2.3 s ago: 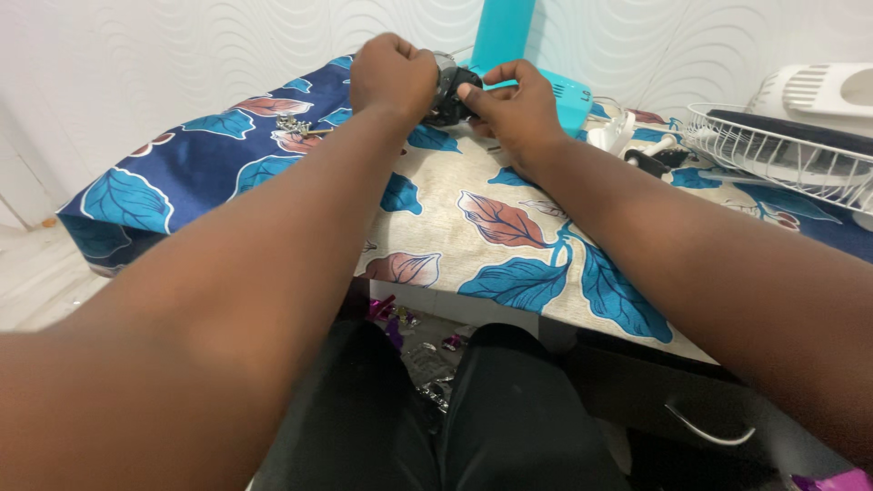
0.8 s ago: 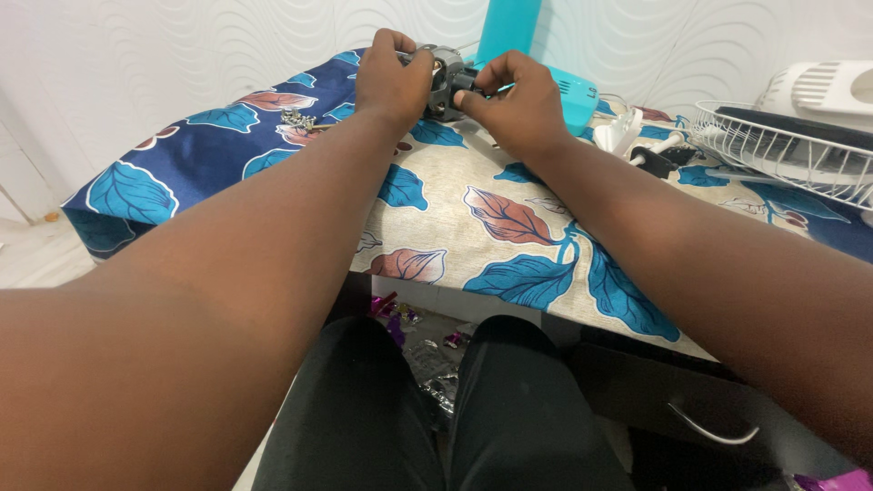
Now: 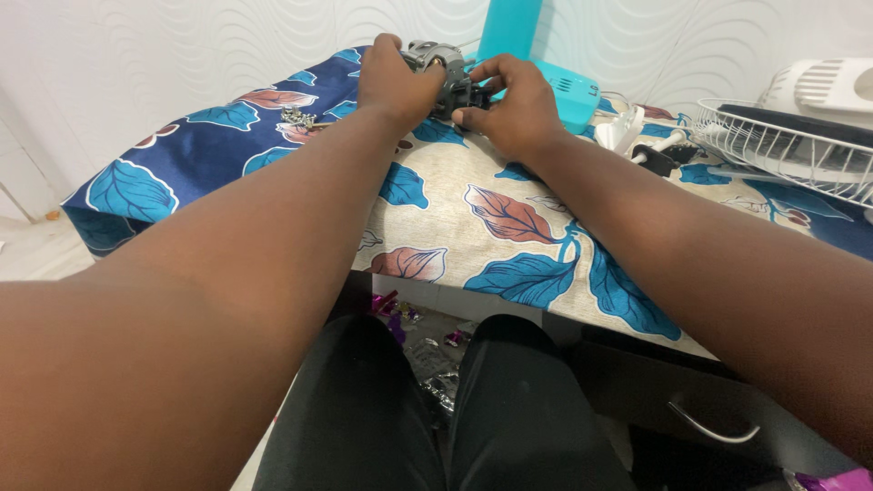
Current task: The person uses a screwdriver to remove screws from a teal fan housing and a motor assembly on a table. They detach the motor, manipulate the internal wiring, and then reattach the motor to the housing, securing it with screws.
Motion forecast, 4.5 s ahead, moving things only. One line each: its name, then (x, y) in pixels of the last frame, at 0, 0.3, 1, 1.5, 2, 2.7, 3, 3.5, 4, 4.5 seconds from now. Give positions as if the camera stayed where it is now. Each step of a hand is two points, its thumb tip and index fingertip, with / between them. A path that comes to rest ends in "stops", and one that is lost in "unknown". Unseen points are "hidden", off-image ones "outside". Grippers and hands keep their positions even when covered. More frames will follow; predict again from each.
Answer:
right hand: (457, 121)/(480, 81) (457, 117)/(481, 77) (462, 119)/(483, 87) (465, 110)/(486, 69) (463, 106)/(487, 61) (475, 100)/(489, 62) (480, 104)/(489, 68) (475, 104)/(487, 61) (485, 106)/(489, 69) (486, 93)/(484, 79)

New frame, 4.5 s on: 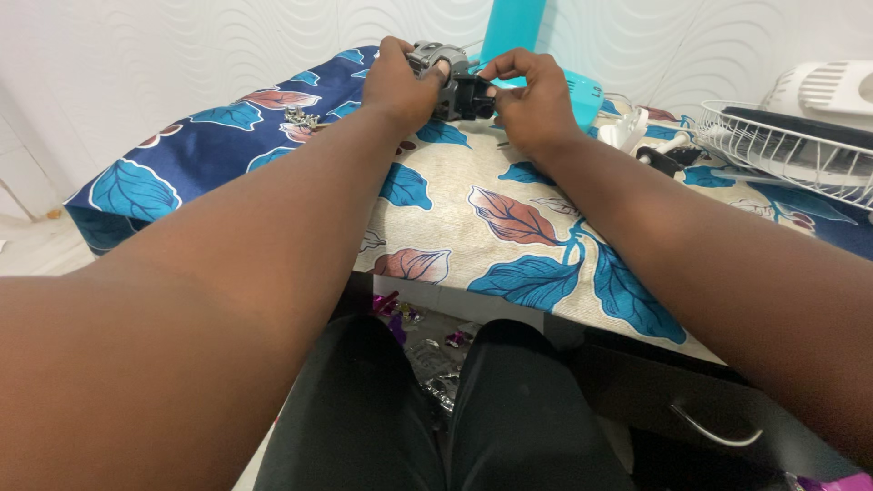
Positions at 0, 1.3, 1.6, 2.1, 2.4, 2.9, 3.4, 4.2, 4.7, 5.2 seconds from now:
black plastic gearbox housing: (471, 97) (484, 88) (476, 84) (464, 92) (467, 92) (486, 80) (483, 78) (468, 76) stops
left hand: (442, 67)/(405, 51) (451, 56)/(414, 30) (447, 50)/(408, 28) (435, 44)/(397, 39) (434, 44)/(395, 41) (433, 41)/(393, 40) (440, 45)/(400, 41) (435, 43)/(396, 42) (435, 45)/(397, 48) (436, 50)/(396, 51)
right hand: (488, 93)/(486, 78) (491, 90)/(502, 77) (486, 93)/(496, 74) (481, 89)/(487, 80) (484, 88)/(490, 79) (502, 83)/(519, 61) (492, 79)/(501, 61) (471, 87)/(485, 56) (470, 102)/(487, 71) (474, 109)/(488, 67)

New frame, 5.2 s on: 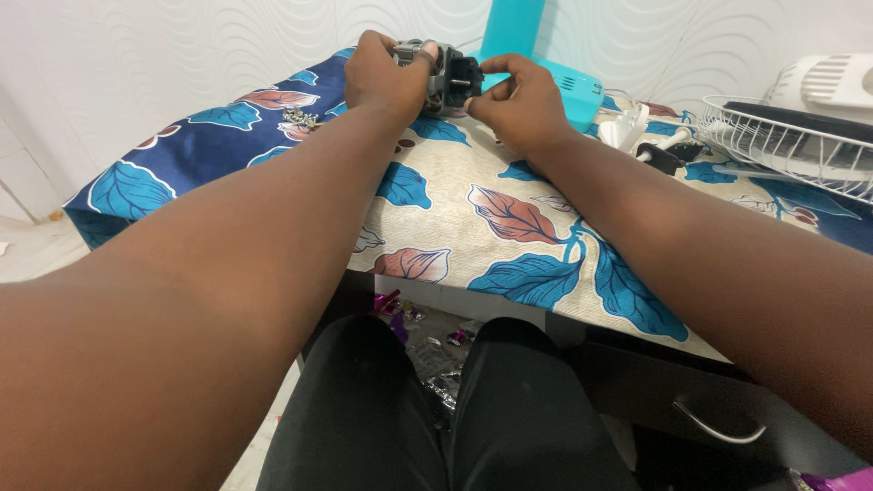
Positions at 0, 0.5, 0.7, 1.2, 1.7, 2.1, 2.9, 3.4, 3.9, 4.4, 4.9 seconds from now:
black plastic gearbox housing: (461, 79) (462, 79) (460, 83) (455, 85) (453, 93) stops
left hand: (431, 49)/(391, 50) (430, 45)/(393, 49) (432, 46)/(396, 45) (430, 49)/(395, 43) (427, 59)/(400, 47) (421, 57)/(398, 49) (414, 57)/(403, 49) (318, 70)/(319, 65) (268, 85)/(285, 83) (300, 103)/(279, 113) (301, 89)/(293, 96)
right hand: (469, 108)/(483, 65) (472, 110)/(475, 57) (464, 115)/(471, 50) (457, 122)/(473, 54) (452, 132)/(466, 81) (452, 122)/(466, 67) (447, 109)/(464, 73) (449, 116)/(470, 78) (453, 120)/(470, 79) stops

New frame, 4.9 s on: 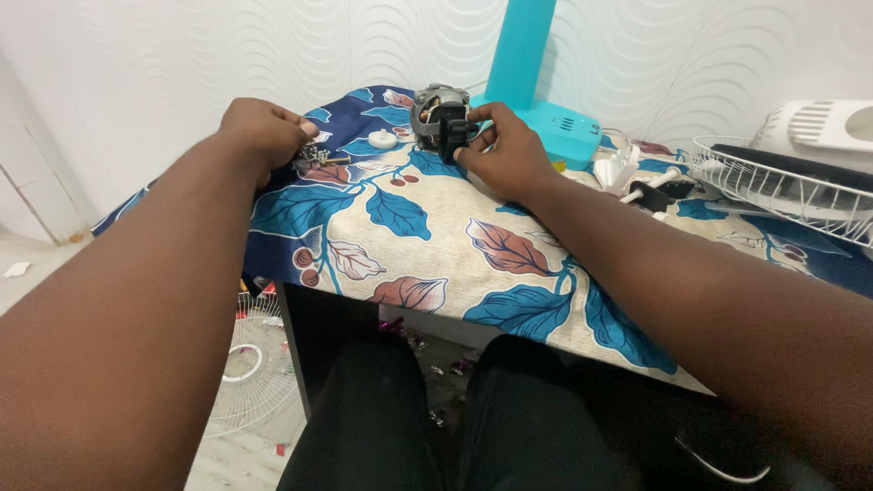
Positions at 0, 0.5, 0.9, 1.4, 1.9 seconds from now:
left hand: (317, 129)/(309, 134) (298, 115)/(305, 121) (303, 125)/(307, 127) (302, 132)/(306, 134) (315, 146)/(312, 146)

